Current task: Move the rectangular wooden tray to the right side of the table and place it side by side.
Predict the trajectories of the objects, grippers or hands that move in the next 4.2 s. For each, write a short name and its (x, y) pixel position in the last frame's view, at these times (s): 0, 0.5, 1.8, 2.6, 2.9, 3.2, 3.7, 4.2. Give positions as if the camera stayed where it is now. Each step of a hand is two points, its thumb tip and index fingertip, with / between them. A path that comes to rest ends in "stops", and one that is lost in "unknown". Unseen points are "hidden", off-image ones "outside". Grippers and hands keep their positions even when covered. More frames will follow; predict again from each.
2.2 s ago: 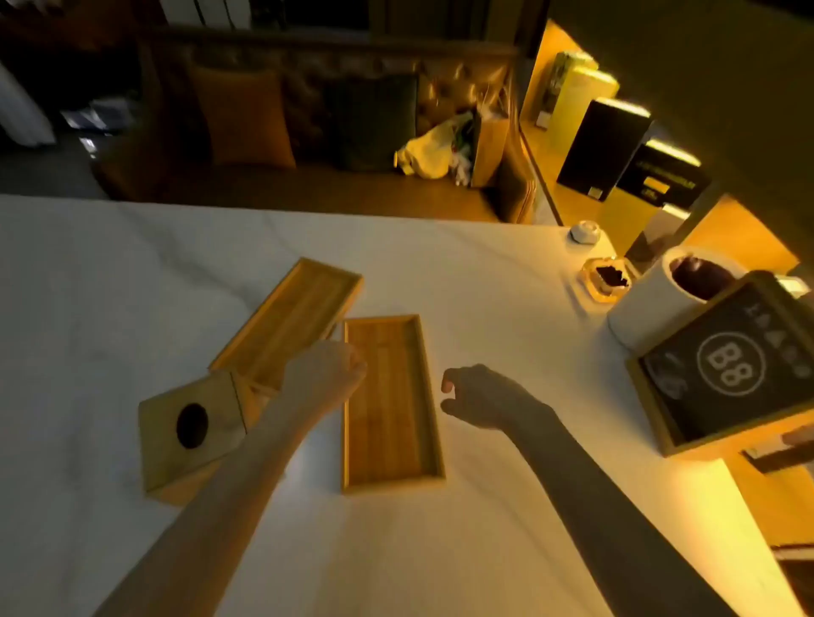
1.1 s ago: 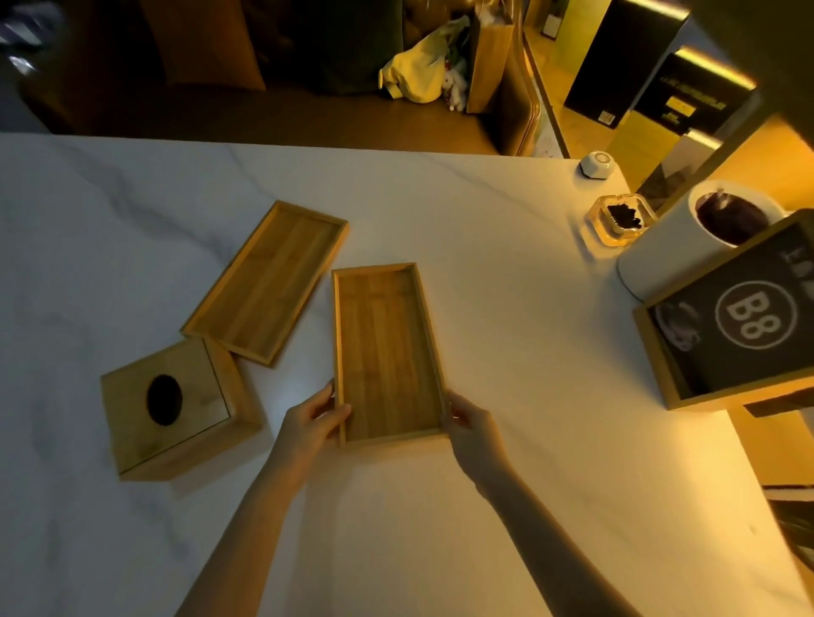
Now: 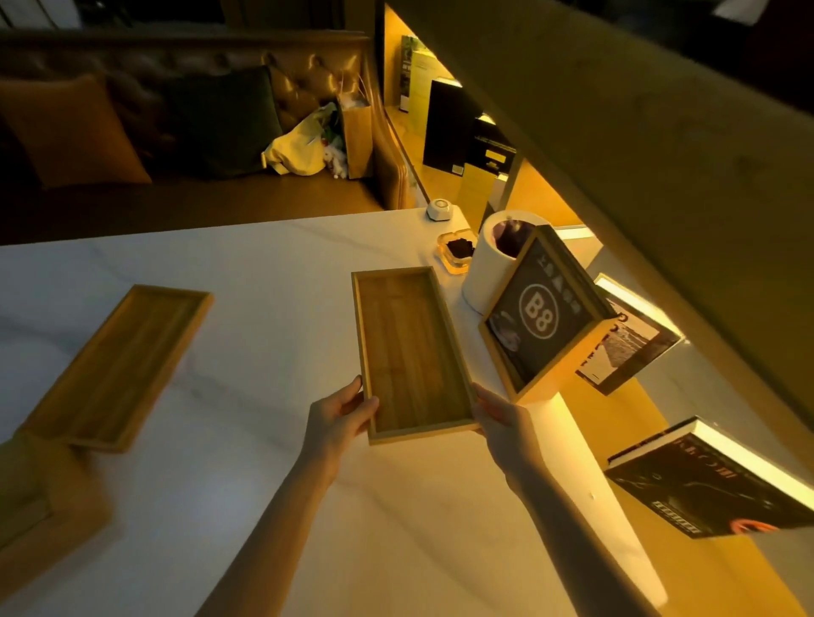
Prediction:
rectangular wooden tray: (411, 352) (446, 351) (449, 355) (451, 353) (450, 351) stops
left hand: (375, 397)/(368, 379) (420, 383)/(409, 368) (428, 400)/(415, 382) (444, 438)/(428, 397) (443, 436)/(429, 393) (444, 427)/(429, 385) (433, 413)/(425, 392) (286, 382)/(287, 384)
right hand: (479, 400)/(462, 382) (505, 392)/(499, 379) (505, 416)/(505, 398) (496, 441)/(498, 417) (494, 436)/(495, 416) (492, 430)/(494, 415) (484, 420)/(484, 405) (349, 365)/(359, 370)

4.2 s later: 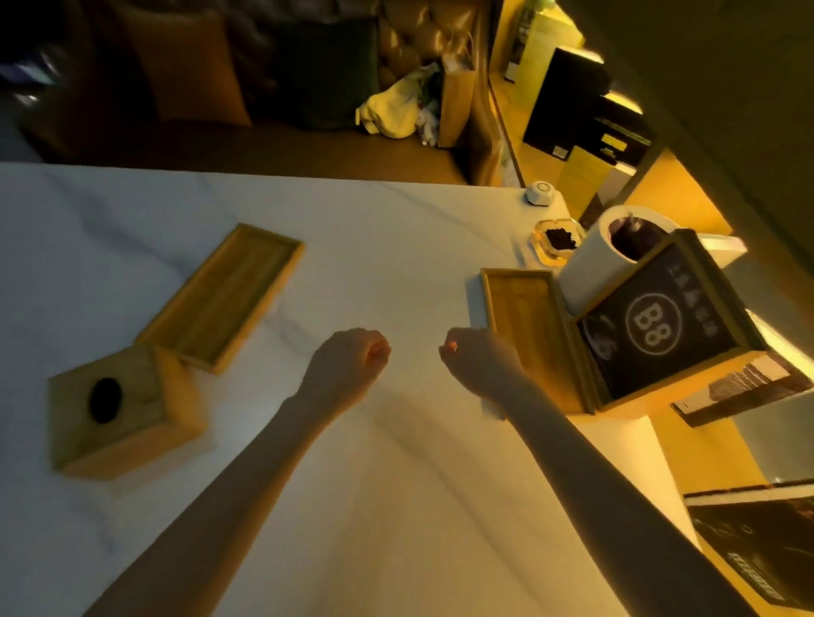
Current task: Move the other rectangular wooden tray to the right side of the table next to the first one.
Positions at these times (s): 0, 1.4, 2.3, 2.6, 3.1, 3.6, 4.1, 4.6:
rectangular wooden tray: (225, 295) (238, 301) (315, 270) (389, 287) (434, 336) (439, 339) stops
left hand: (385, 345)/(383, 347) (157, 294)/(169, 285) (244, 307)/(246, 283) (334, 327)/(334, 309) (398, 366)/(392, 349) (403, 364)/(394, 346) (405, 369)/(395, 352) (417, 402)/(398, 377)
right hand: (445, 341)/(450, 348) (205, 321)/(221, 308) (330, 323)/(333, 291) (422, 356)/(421, 319) (484, 391)/(478, 364) (484, 386)/(479, 368) (486, 394)/(489, 368) (469, 426)/(474, 416)

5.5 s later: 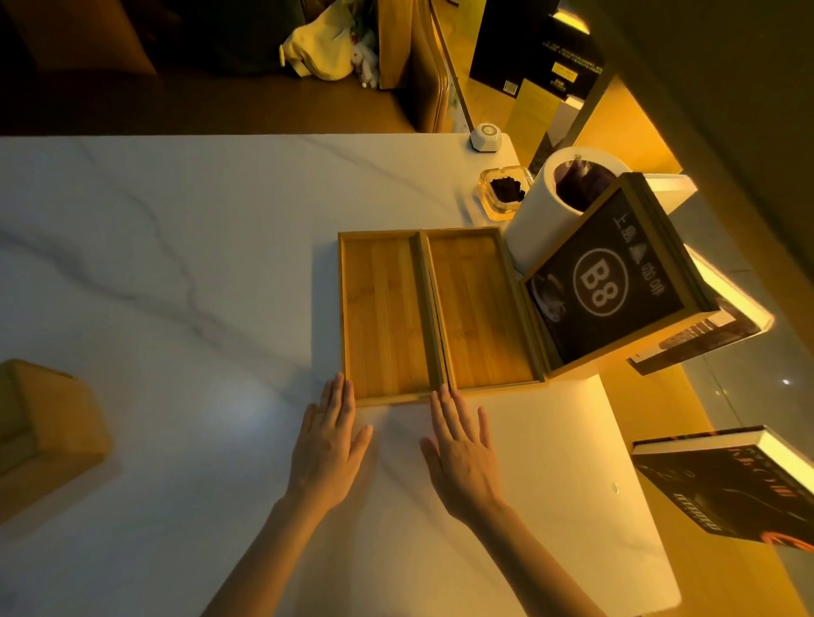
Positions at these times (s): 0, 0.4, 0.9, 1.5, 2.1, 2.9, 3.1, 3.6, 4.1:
left hand: (371, 418)/(345, 383) (378, 418)/(348, 379) (465, 429)/(446, 387) (464, 421)/(447, 377) (461, 425)/(447, 376) (466, 419)/(459, 366) (462, 423)/(458, 370) (360, 374)/(331, 341) (352, 373)/(337, 348)
right hand: (423, 424)/(436, 400) (420, 432)/(434, 390) (488, 419)/(509, 378) (483, 412)/(507, 373) (484, 409)/(500, 373) (481, 401)/(500, 364) (478, 401)/(499, 366) (430, 391)/(438, 351) (429, 395)/(438, 354)

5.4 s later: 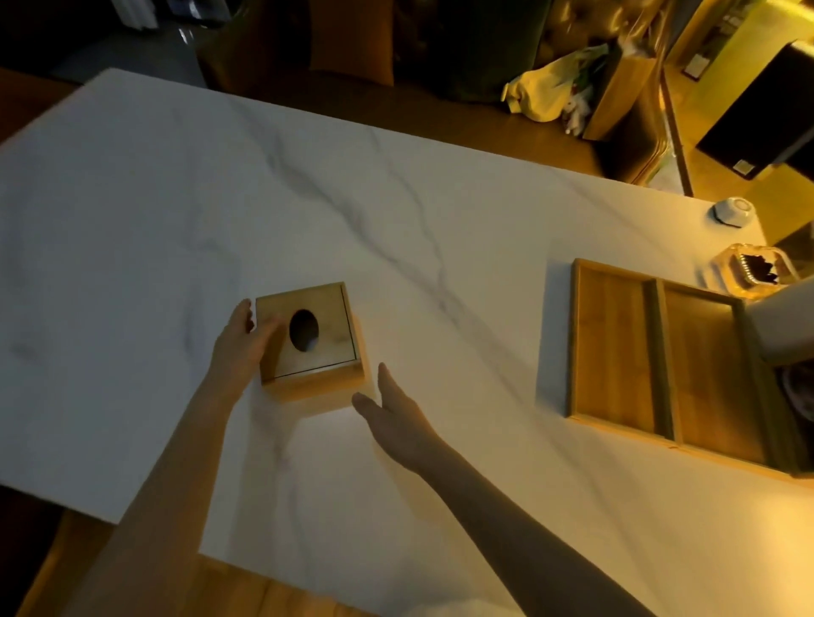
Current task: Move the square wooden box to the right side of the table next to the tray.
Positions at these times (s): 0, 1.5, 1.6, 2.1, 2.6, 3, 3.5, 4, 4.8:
square wooden box with oval hole: (309, 338) (553, 350) (605, 366) (806, 499) outside outside outside outside outside
left hand: (282, 315)/(263, 299) (569, 346)/(542, 324) (625, 364)/(595, 339) (812, 493)/(755, 422) outside/(783, 473) outside/(773, 490) outside/(783, 495) outside outside
right hand: (354, 392)/(381, 357) (650, 409)/(627, 416) (717, 429)/(691, 427) outside outside outside outside outside outside

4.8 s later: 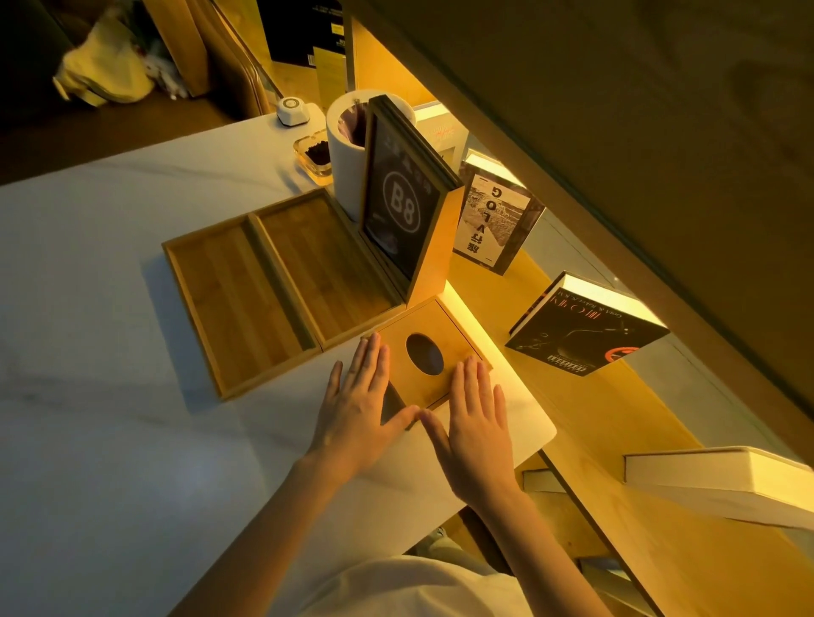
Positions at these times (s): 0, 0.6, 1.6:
square wooden box with oval hole: (424, 357) (443, 324) (450, 312)
left hand: (422, 411)/(384, 340) (439, 366)/(406, 302) (396, 303)/(391, 286)
right hand: (418, 409)/(461, 357) (437, 371)/(476, 326) (413, 314)/(406, 294)

